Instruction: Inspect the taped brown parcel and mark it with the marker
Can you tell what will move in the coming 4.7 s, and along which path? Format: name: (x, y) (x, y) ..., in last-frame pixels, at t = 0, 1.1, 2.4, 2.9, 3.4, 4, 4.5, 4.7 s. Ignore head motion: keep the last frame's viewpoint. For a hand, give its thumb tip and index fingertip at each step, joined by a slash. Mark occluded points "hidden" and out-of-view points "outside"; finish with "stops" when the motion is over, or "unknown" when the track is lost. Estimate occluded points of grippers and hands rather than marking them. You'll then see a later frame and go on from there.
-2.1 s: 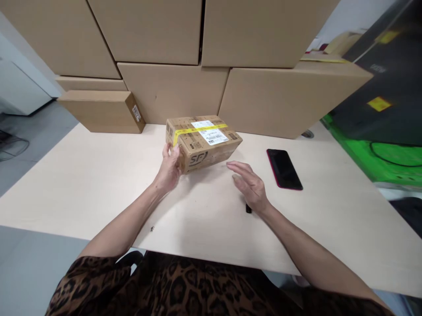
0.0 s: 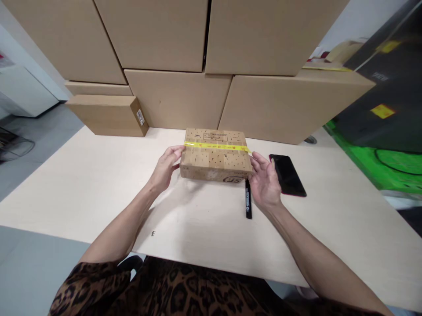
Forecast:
brown parcel with yellow tape: (216, 155) (215, 152) (211, 158) (201, 165) (200, 168) (219, 175) (236, 163) (230, 166)
left hand: (183, 152)/(184, 149) (180, 172)/(171, 134) (162, 144)/(166, 136) (164, 139)/(173, 139) (170, 147)/(176, 141) (181, 167)/(185, 140) (180, 159)/(198, 148) (175, 148)/(192, 149)
right hand: (271, 162)/(252, 154) (258, 171)/(254, 151) (239, 199)/(265, 155) (228, 195)/(234, 170) (231, 200)/(230, 177) (248, 175)/(245, 154) (245, 198)/(289, 155) (237, 205)/(275, 169)

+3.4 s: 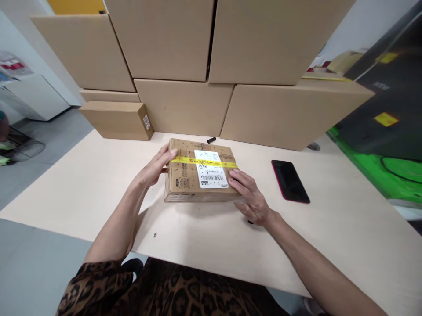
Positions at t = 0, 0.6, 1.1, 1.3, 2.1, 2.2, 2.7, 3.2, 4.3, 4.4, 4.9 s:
brown parcel with yellow tape: (203, 171) (221, 178) (238, 167) (232, 170) (206, 184) (209, 183) (218, 181) (223, 157) (226, 173) (226, 171) (223, 167)
left hand: (175, 151)/(180, 145) (185, 169)/(189, 144) (184, 161)/(201, 152) (179, 152)/(195, 152) (179, 149)/(185, 159) (180, 152)/(184, 157) (176, 166)/(183, 147) (188, 161)/(199, 149) (199, 190)/(194, 148) (197, 186)/(197, 149) (200, 180)/(195, 146)
right hand: (233, 203)/(232, 181) (250, 179)/(247, 159) (247, 202)/(290, 160) (238, 209)/(275, 173) (242, 207)/(241, 175) (247, 193)/(246, 167) (249, 187)/(238, 164) (247, 183)/(252, 158) (243, 182)/(245, 168) (245, 178)/(248, 168) (255, 167)/(250, 165)

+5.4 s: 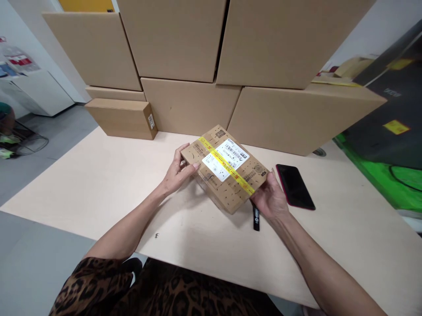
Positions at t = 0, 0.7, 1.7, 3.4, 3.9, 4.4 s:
brown parcel with yellow tape: (225, 168) (219, 166) (212, 152) (205, 140) (216, 166) (227, 173)
left hand: (198, 165)/(190, 145) (189, 175)/(176, 131) (196, 187)/(184, 132) (189, 178)/(176, 127) (196, 190)/(195, 142) (197, 175)/(205, 153)
right hand: (267, 170)/(254, 168) (241, 200)/(241, 168) (245, 192)/(252, 161) (214, 221)/(212, 195) (224, 195)/(250, 143) (245, 182)/(248, 165)

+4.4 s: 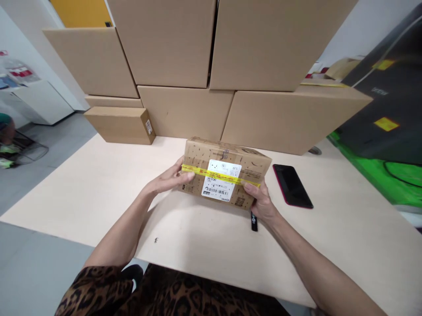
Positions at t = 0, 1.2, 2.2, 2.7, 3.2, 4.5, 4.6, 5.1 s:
brown parcel with yellow tape: (224, 175) (234, 175) (234, 182) (242, 209) (246, 168) (221, 168) (222, 178) (225, 196)
left hand: (194, 178)/(202, 156) (196, 218)/(173, 144) (203, 215)/(202, 159) (205, 239)/(211, 175) (201, 186)/(200, 149) (204, 203)/(180, 143) (206, 210)/(184, 151) (213, 230)/(229, 216)
right hand: (242, 183)/(244, 166) (237, 211)/(230, 185) unknown

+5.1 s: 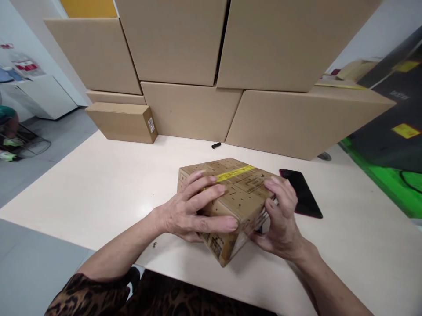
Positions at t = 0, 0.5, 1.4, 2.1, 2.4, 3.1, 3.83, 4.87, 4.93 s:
brown parcel with yellow tape: (229, 202) (242, 190) (242, 190) (239, 185) (238, 186) (220, 192) (230, 184) (229, 169) (229, 166)
left hand: (216, 238)/(235, 226) (198, 179)/(186, 153) (212, 226)/(218, 193) (212, 203)/(208, 165) (208, 195)/(211, 165) (246, 233)/(278, 216) (202, 184)/(192, 144) unknown
right hand: (246, 217)/(267, 204) (240, 216)/(251, 215) (268, 194)/(267, 170) (256, 206)/(265, 166) (248, 209)/(271, 166) (233, 230)/(282, 185) (244, 204)/(272, 166) (286, 175)/(249, 176) (284, 176)/(250, 178)

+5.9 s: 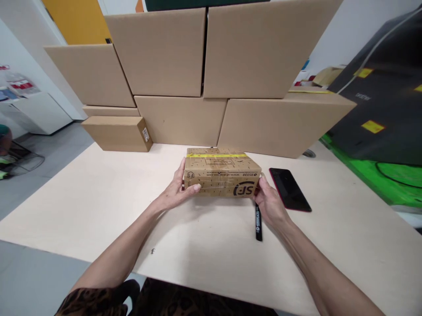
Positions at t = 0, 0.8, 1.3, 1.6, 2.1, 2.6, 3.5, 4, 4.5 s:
brown parcel with yellow tape: (221, 173) (221, 166) (219, 169) (218, 170) (222, 170) (227, 161) (207, 169) (208, 173) (215, 173)
black marker pen: (258, 221) (258, 221) (258, 221) (270, 224) (266, 200) (290, 182) (255, 183) (269, 185) hidden
left hand: (199, 187)/(189, 155) (198, 183)/(188, 156) (197, 177)/(186, 157) (198, 178)/(188, 155) unknown
right hand: (261, 174)/(245, 174) (255, 176)/(243, 169) (274, 197)/(258, 190) (280, 223)/(258, 220) (258, 186)/(258, 186) (296, 149)/(286, 162) (273, 145)/(259, 165) (286, 153)/(276, 165) (247, 184)/(252, 187)

